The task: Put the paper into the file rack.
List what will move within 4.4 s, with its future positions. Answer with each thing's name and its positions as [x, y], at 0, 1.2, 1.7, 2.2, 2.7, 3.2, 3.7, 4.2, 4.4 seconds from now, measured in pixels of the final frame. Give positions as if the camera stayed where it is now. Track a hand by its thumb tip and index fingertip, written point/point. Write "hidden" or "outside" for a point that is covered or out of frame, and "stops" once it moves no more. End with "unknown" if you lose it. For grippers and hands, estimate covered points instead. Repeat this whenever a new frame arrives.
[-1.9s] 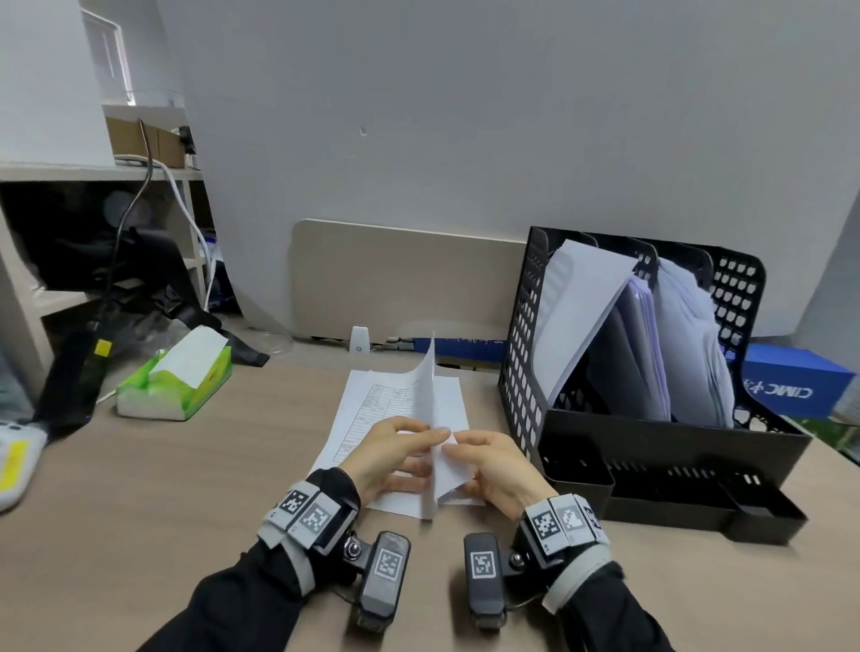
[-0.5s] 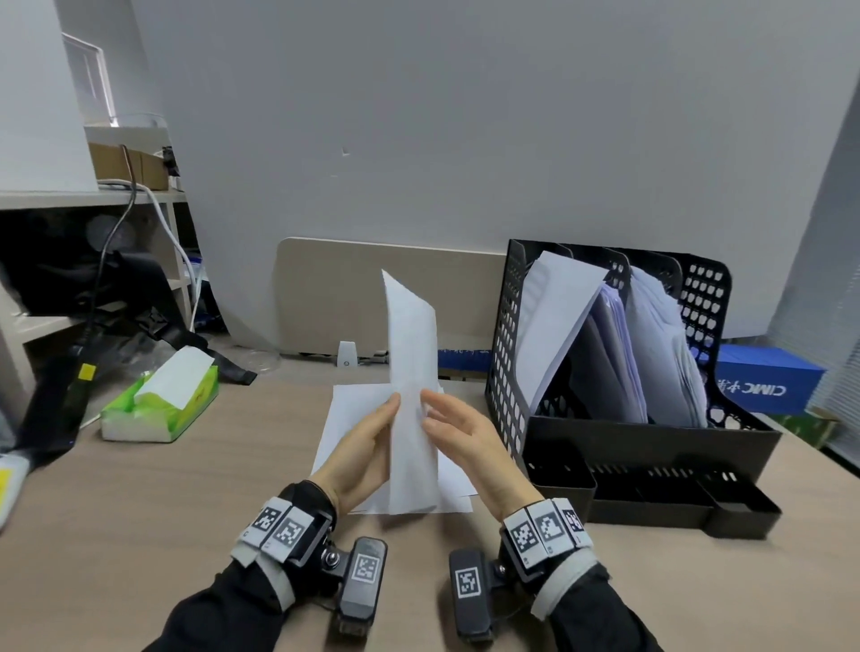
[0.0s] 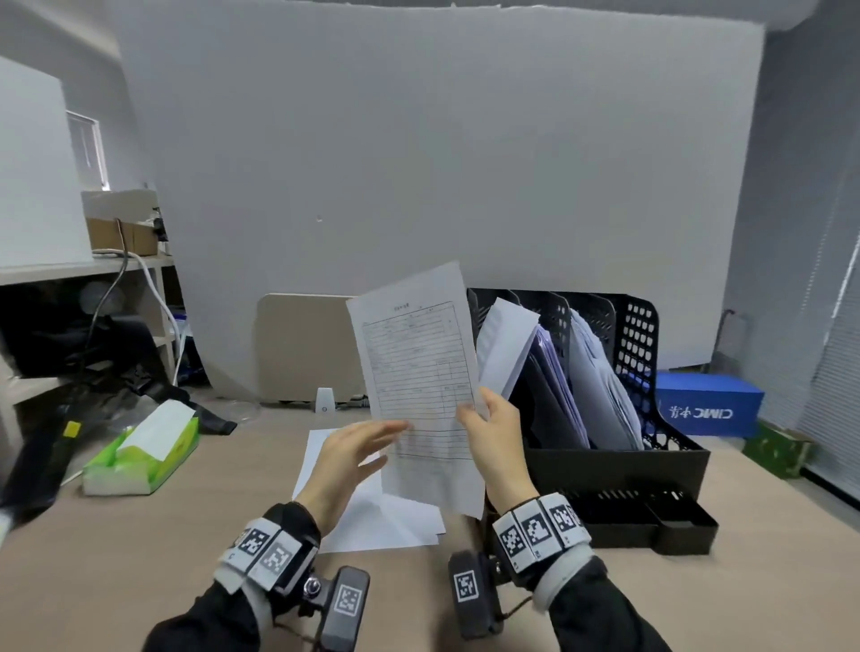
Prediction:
printed paper form: [419, 383] [742, 191] [595, 299] [610, 363] [592, 341] [592, 350] [617, 344] hidden hidden
stack of white papers: [602, 387] [598, 354] [567, 314] [605, 363] [590, 347] [591, 354] [617, 351] [597, 377] [599, 372]
left hand: [387, 424]/[409, 425] [619, 404]/[640, 384] [576, 356]/[583, 328] [615, 371]/[624, 296] [579, 372]/[595, 348] [600, 365]/[600, 290] [614, 342]/[613, 328] [592, 336]/[580, 328] [590, 336]/[590, 337]
right hand: [462, 404]/[445, 388] [772, 271]/[783, 238] [613, 334]/[601, 305] [573, 406]/[587, 385] [585, 385]/[588, 386] [578, 392]/[586, 397] [642, 379]/[643, 369] [610, 394]/[616, 389] [618, 387]/[615, 397]

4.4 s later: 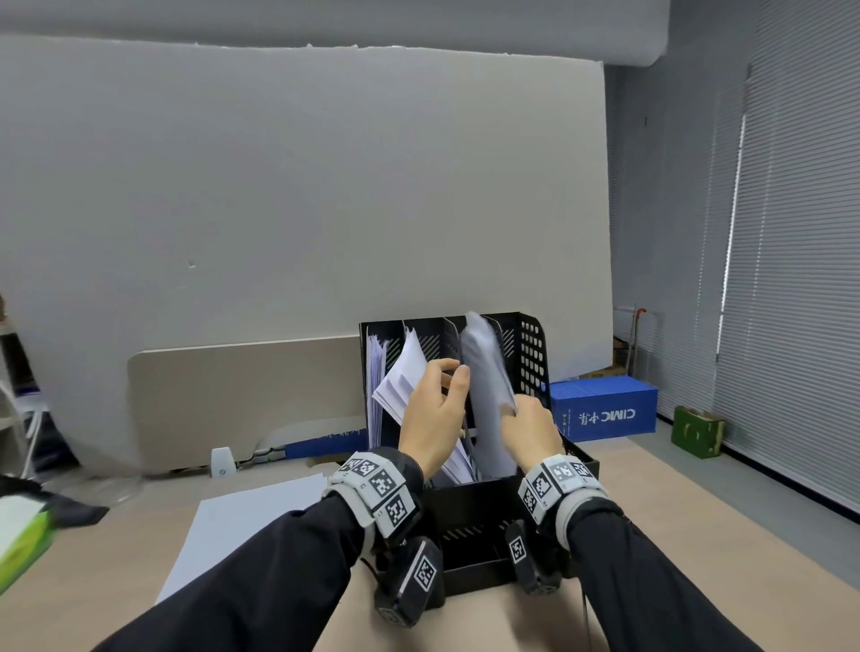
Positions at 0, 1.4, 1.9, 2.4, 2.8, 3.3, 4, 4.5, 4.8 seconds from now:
blank white paper sheets: [242, 527] [242, 527] [242, 527] [242, 527] [242, 527] [242, 527] [236, 561] [165, 570] [193, 561]
stack of white papers: [489, 397] [469, 385] [476, 382] [469, 383] [454, 371] [460, 417] stops
stack of lavender papers: [404, 387] [422, 390] [437, 376] [439, 398] [437, 424] stops
left hand: [461, 366]/[464, 366] [441, 401]/[400, 391] [466, 368]/[451, 361] [465, 395]/[407, 330] [420, 372]/[415, 360] [253, 445]/[265, 449] [218, 603]/[208, 596] [210, 528]/[212, 575] [184, 579]/[194, 585]
right hand: [508, 409]/[507, 420] [476, 415]/[470, 420] [477, 418]/[474, 428] [459, 417]/[465, 413] [456, 377]/[463, 378] [302, 414]/[302, 431] [304, 559]/[314, 555] [179, 558]/[190, 588] [306, 527]/[321, 526]

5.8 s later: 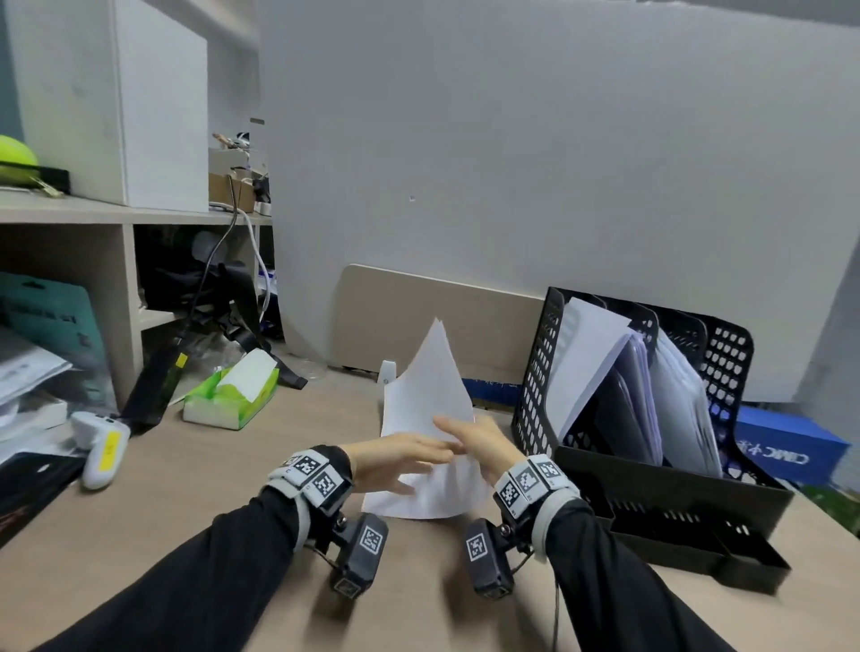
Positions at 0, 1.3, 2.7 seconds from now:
blank white paper sheets: [430, 423] [611, 344] [593, 348]
left hand: [456, 449]/[467, 448] [489, 380]/[488, 389] [555, 392]/[555, 332]
right hand: [437, 422]/[438, 421] [639, 353]/[636, 354] [593, 342]/[592, 348]

